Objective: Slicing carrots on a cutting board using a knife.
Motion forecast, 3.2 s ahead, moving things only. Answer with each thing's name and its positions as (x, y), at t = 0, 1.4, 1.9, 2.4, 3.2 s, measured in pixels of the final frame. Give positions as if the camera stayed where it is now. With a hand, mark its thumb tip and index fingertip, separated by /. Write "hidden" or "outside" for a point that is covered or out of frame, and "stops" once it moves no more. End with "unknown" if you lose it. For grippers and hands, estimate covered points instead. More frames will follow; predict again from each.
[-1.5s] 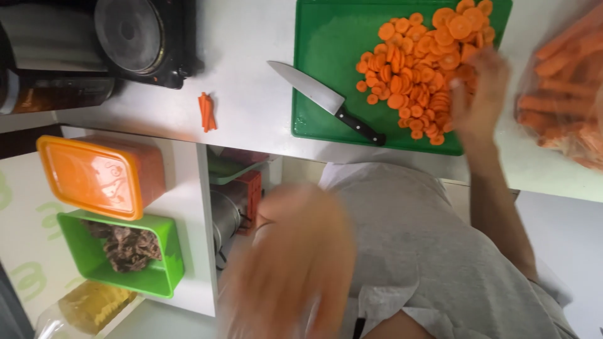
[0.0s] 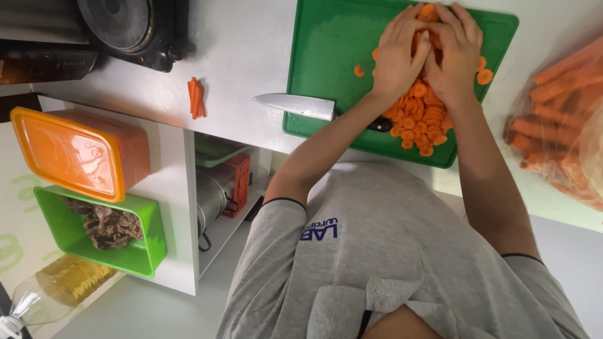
bunch of carrot slices: (427, 40) outside hidden hidden hidden
left hand: (425, 34)/(422, 21) outside unknown
right hand: (431, 42)/(431, 27) outside unknown

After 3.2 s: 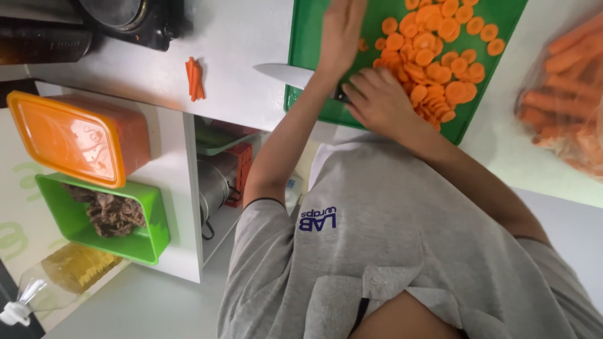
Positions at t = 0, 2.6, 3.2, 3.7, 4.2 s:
bunch of carrot slices: (433, 61) (442, 21) (418, 49) (403, 56) (396, 41)

